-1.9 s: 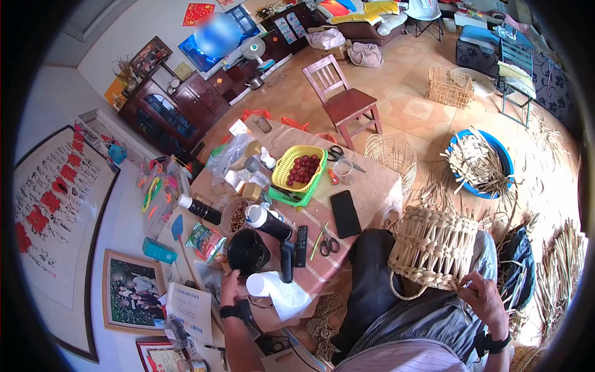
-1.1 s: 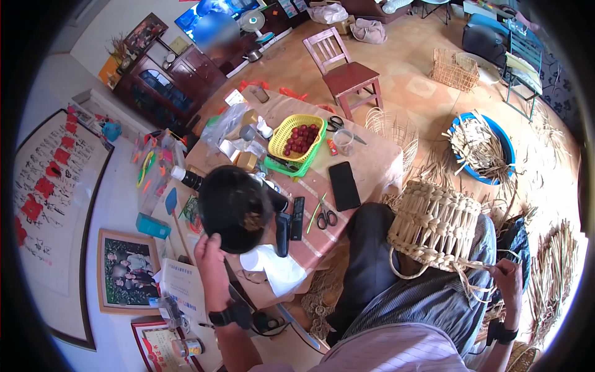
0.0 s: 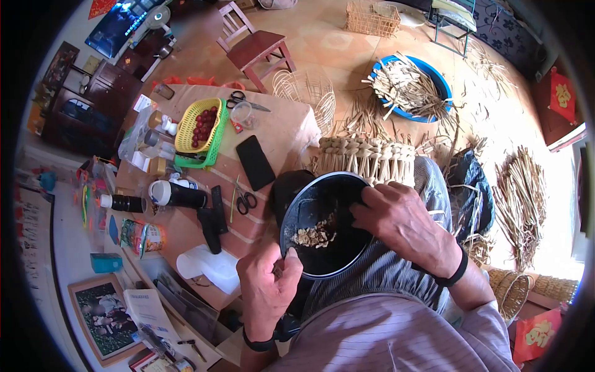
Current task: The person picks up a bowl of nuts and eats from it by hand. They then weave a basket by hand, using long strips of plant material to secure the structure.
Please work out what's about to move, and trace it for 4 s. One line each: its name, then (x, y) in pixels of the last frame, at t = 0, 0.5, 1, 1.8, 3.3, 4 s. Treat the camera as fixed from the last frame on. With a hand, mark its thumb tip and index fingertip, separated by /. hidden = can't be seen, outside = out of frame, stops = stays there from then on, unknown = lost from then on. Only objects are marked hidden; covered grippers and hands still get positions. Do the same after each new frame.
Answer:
black bowl of nuts: (327, 225) (330, 218) (331, 216) (331, 220) (336, 314) (322, 271)
left hand: (292, 251)/(284, 256) (293, 251)/(290, 252) (298, 253)/(294, 251) (292, 254)/(290, 258) (286, 317)/(283, 321) (279, 283)/(282, 288)
right hand: (368, 225)/(368, 218) (367, 235)/(369, 228) (368, 236)/(374, 233) (371, 238)/(376, 245) outside/(453, 347) (373, 286)/(383, 253)

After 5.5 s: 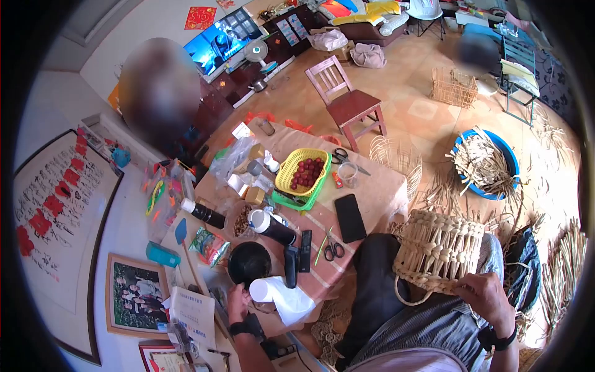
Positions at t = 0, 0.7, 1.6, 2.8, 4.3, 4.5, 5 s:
woven straw basket with loop handle: (439, 251) (448, 251) (461, 253) (431, 249) (449, 251) (442, 251) (437, 246)
long pale plant strip: hidden hidden hidden hidden (554, 298) (547, 297) (546, 282)
left hand: (241, 282)/(243, 284) (224, 284)/(229, 285) (444, 285)/(443, 275) (412, 280)/(406, 271) (431, 290)/(431, 275) (418, 288)/(419, 276) (390, 270)/(409, 257)
right hand: (460, 293)/(463, 289) (474, 279)/(476, 277) (465, 302)/(471, 300) (511, 303)/(512, 303) unknown

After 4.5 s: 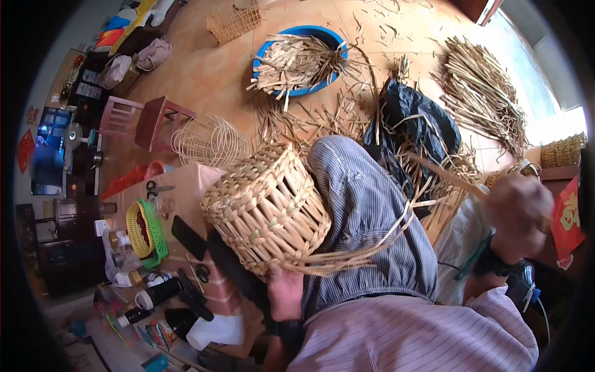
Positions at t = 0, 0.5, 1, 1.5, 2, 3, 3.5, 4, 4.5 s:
woven straw basket with loop handle: (266, 209) (255, 211) (278, 207) (262, 212) (262, 213) (258, 217) stops
long pale plant strip: (457, 180) (427, 181) (332, 236) (371, 225) (350, 230) (353, 244) stops
left hand: (266, 267)/(269, 245) (223, 276)/(231, 249) (280, 248)/(283, 230) (278, 241)/(274, 221) (296, 243)/(295, 237) (285, 238)/(298, 233) (280, 242)/(289, 234) stops
right hand: (520, 195)/(508, 187) (428, 186)/(413, 179) (340, 243)/(330, 232) (301, 242)/(301, 231) (285, 238)/(291, 239) (288, 237)/(291, 237) (290, 240)/(290, 235) stops

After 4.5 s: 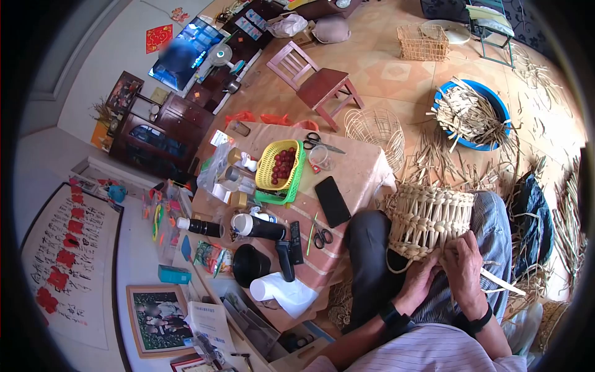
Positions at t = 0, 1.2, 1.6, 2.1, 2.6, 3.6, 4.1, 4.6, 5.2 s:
long pale plant strip: (490, 277) (508, 255) (498, 266) (487, 265) (505, 267) (503, 274) (509, 279) (507, 277) (508, 275)
left hand: (434, 253)/(440, 246) (429, 242)/(437, 232) (423, 248)/(432, 237) (421, 242)/(437, 243) (430, 247)/(437, 233) (438, 254)/(442, 250) (439, 266)/(444, 260) (433, 252)/(441, 243) (433, 249)/(445, 246)
right hand: (446, 255)/(452, 250) (461, 271)/(461, 255) (451, 273)/(453, 258) (437, 277)/(435, 267) (449, 255)/(451, 246) (448, 249)/(451, 244) (452, 258)/(452, 253) stops

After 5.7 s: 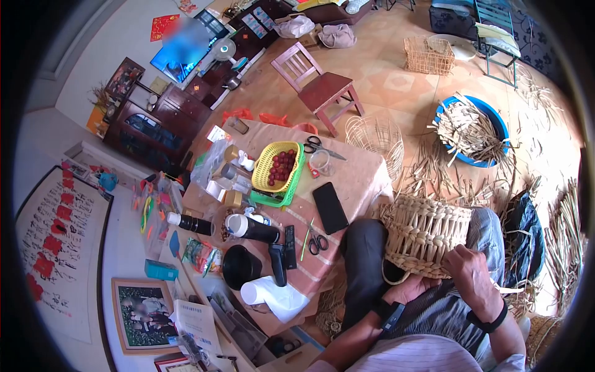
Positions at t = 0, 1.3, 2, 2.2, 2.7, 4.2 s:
long pale plant strip: (503, 289) (507, 290) hidden hidden hidden (505, 301)
left hand: (428, 265)/(436, 261) (434, 265)/(436, 250) (427, 268)/(426, 257) (423, 267)/(423, 254) (432, 276)/(438, 267) (435, 266)/(427, 249)

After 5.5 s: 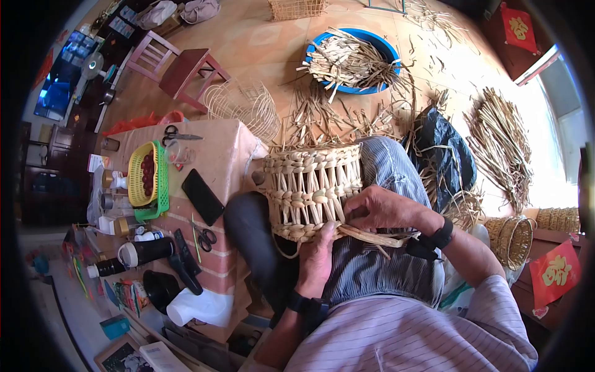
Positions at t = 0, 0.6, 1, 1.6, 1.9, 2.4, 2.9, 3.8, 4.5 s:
woven straw basket with loop handle: (314, 192) (307, 193) (307, 194) (311, 193) (311, 193) (315, 192) (320, 190) (305, 181) (307, 179)
long pale plant strip: (377, 239) (357, 245) (375, 249) (363, 247) (365, 247) (376, 252) (389, 258) (375, 273) (367, 276)
left hand: (329, 224)/(322, 207) (332, 224)/(330, 212) (334, 226)/(331, 214) (321, 241)/(307, 212) (322, 241)/(309, 214) (327, 237)/(318, 206) (336, 225)/(321, 204) (299, 240)/(298, 212) (294, 240)/(300, 217)
right hand: (351, 227)/(344, 222) (345, 229)/(358, 226) (350, 228)/(356, 223) (347, 234)/(357, 221) (352, 230)/(365, 220) (360, 235)/(362, 227) (410, 222)/(427, 221) (430, 195)/(435, 194) (400, 261)/(398, 248)

